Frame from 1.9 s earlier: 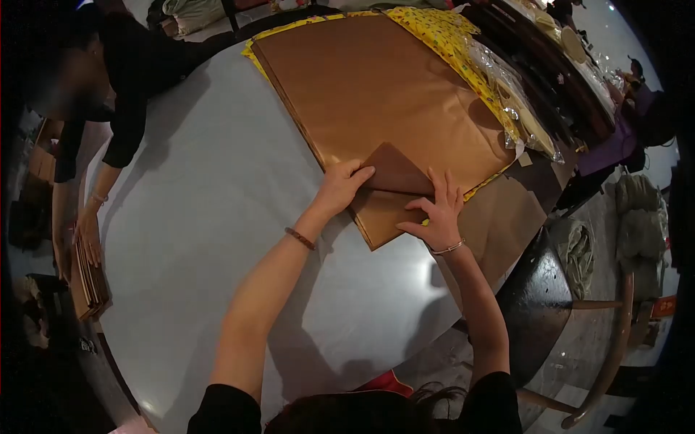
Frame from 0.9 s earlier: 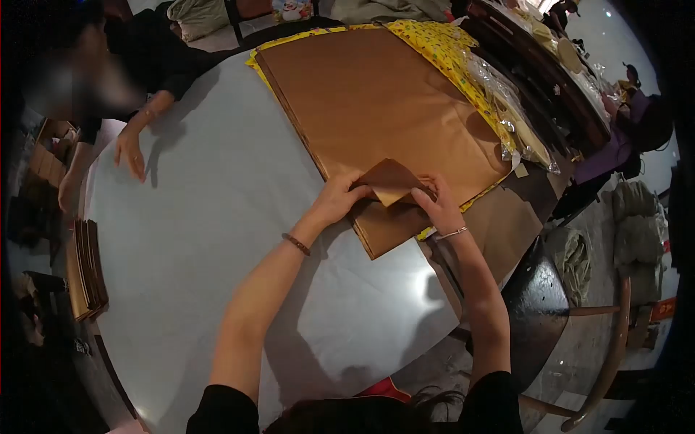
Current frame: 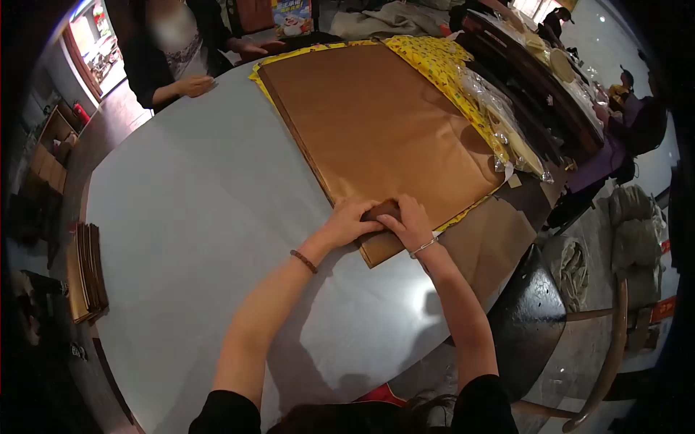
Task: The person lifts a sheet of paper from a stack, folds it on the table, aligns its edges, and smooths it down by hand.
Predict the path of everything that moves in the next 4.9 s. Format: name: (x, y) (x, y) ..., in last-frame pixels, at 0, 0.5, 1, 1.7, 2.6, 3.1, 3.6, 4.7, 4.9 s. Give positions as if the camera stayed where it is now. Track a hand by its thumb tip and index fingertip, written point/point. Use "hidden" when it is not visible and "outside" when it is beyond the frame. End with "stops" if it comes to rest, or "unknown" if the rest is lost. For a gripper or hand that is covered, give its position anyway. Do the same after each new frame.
large gold and brown paper sheet: (375, 128) (397, 127) (412, 121) (372, 138) (132, 266) hidden (216, 385) (233, 386) (239, 384)
left hand: (383, 224)/(384, 209) (383, 225)/(386, 221) (345, 203)/(352, 198) (247, 246)/(252, 242) (160, 371)/(162, 347) (152, 370)/(157, 349) (148, 416)/(150, 400) (163, 424)/(162, 417) (154, 426)/(152, 419)
right hand: (380, 217)/(391, 201) (386, 237)/(398, 206) (420, 205)/(410, 193) (359, 227)/(346, 213) (33, 297)/(37, 292) unknown

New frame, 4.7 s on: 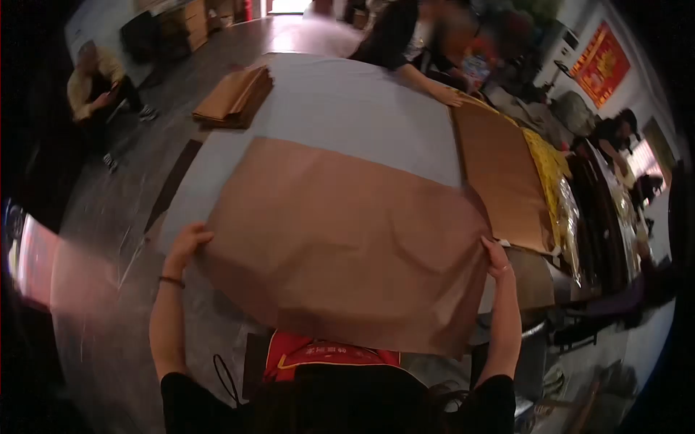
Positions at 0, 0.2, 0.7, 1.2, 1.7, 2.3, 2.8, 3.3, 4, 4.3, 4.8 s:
large gold and brown paper sheet: (345, 239) (356, 238) (384, 211) (391, 197) (382, 187) (361, 180) (372, 185) (373, 171) (352, 188) (345, 192) (378, 186)
left hand: (211, 234)/(214, 230) (201, 228)/(204, 223) (248, 156)/(251, 148) (326, 235)/(340, 212) (311, 278)/(304, 249) (262, 249)/(255, 237) (262, 258)/(259, 239) (254, 244)/(252, 231) (245, 245)/(246, 236) (231, 246)/(235, 240) (243, 248)/(239, 238)
right hand: (484, 235)/(476, 231) (476, 231)/(469, 228) (510, 238)/(502, 230) (469, 245)/(461, 243) (429, 259)/(424, 255) (411, 255)/(407, 247) (454, 265)/(455, 262) (443, 250)/(442, 246) (449, 256)/(447, 248) (457, 256)/(455, 252) (444, 257)/(446, 255)

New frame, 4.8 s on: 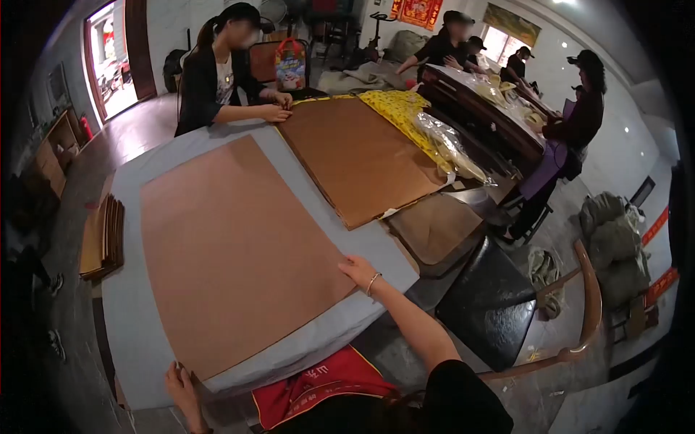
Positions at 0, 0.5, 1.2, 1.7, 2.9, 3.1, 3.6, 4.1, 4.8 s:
large gold and brown paper sheet: (239, 250) (231, 255) (227, 269) (227, 268) (222, 264) (226, 268) (240, 257) (246, 261) (219, 296)
left hand: (181, 370)/(173, 362) (237, 358)/(224, 341) (282, 332)/(285, 318) (281, 331)/(288, 315) (289, 345)/(295, 334) (297, 346)/(298, 337) (190, 382)/(188, 375) (171, 378)/(171, 371) (175, 407)/(171, 395)
right hand: (338, 267)/(341, 262) (332, 273)/(333, 262) (341, 285)/(332, 288) (337, 304)/(334, 293) (335, 313)/(322, 305) (330, 315)/(322, 309) (349, 303)/(343, 297) (360, 295)/(357, 295) (384, 291)/(379, 280)

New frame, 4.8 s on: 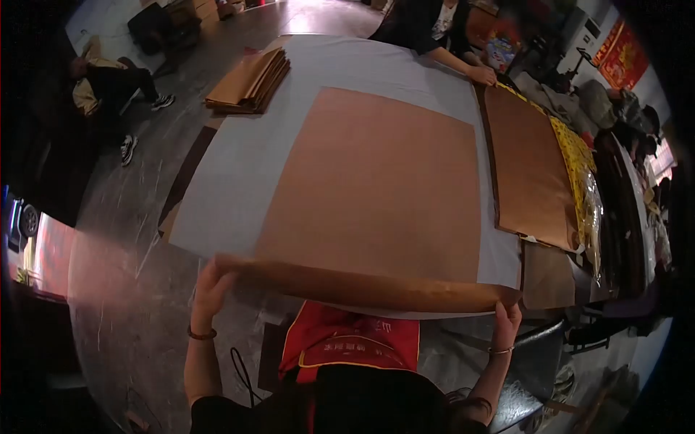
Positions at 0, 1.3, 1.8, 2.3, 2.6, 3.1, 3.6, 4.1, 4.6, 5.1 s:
large gold and brown paper sheet: (375, 206) (385, 206) (396, 199) (396, 203) (394, 214) (384, 210) (371, 208) (360, 213) (341, 218) (338, 210)
left hand: (232, 275)/(238, 262) (288, 163)/(288, 167) (279, 205)/(282, 195) (277, 227)/(277, 219) (262, 244)/(261, 234) (242, 223)/(247, 207) (237, 216)/(242, 192) (229, 216)/(227, 194) (224, 223)/(227, 205) (225, 214)/(226, 195)
right hand: (499, 303)/(501, 291) (478, 220)/(474, 222) (477, 220)/(472, 223) (473, 221)/(470, 223) (475, 222)/(469, 225) (475, 217)/(467, 222) (463, 213)/(460, 213) (458, 224)/(453, 224) (458, 219)/(453, 222) (456, 213)/(451, 214)

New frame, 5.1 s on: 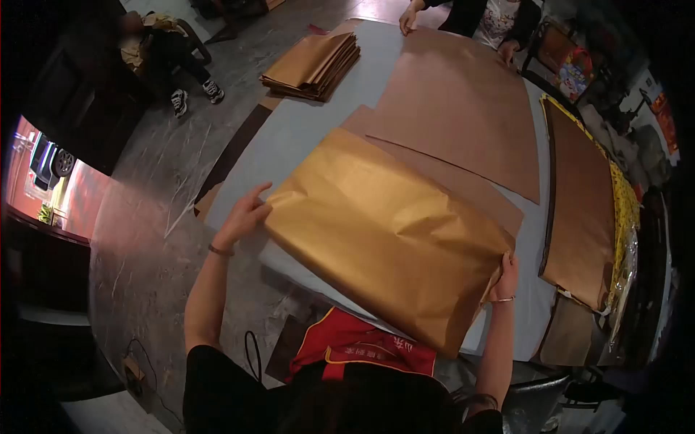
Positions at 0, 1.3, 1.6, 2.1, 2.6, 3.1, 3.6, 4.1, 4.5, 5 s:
large gold and brown paper sheet: (391, 228) (367, 241) (368, 238) (388, 245) (387, 247) (389, 244) (389, 231) (394, 228) (395, 224) (397, 220)
left hand: (269, 208)/(272, 187) (301, 149)/(300, 142) (299, 154)/(301, 155) (301, 150)/(302, 155) (299, 148)/(300, 153) (308, 142)/(312, 144) (317, 129)/(320, 132) stops
right hand: (506, 253)/(501, 252) (488, 267)/(484, 264) (490, 268)/(486, 264) (490, 267)/(486, 264) (495, 248)/(490, 246) (504, 248)/(498, 244) (507, 229)/(501, 228) (504, 224)/(500, 223) stops

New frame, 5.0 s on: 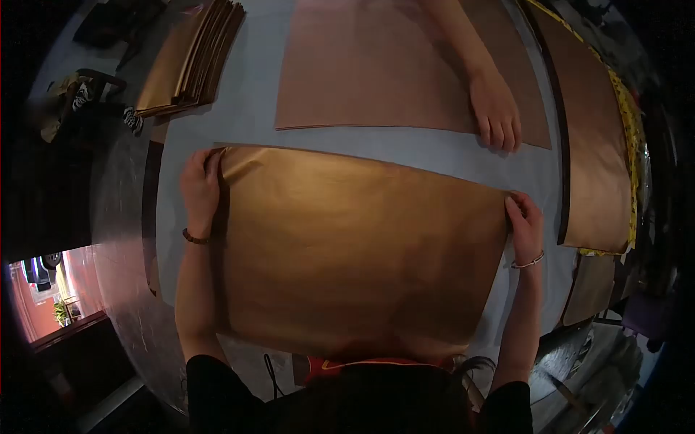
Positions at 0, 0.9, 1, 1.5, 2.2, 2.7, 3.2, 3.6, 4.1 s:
large gold and brown paper sheet: (356, 250) (334, 247) (331, 246) (328, 246) (326, 246) (373, 248) (383, 252) (381, 255) (371, 262)
left hand: (216, 154)/(214, 151) (204, 155)/(195, 138) (202, 156)/(193, 138) (205, 157)/(188, 135) (209, 156)/(185, 132) (210, 153)/(189, 129) (206, 154)/(188, 128) (206, 157)/(193, 131) (207, 158)/(197, 131)

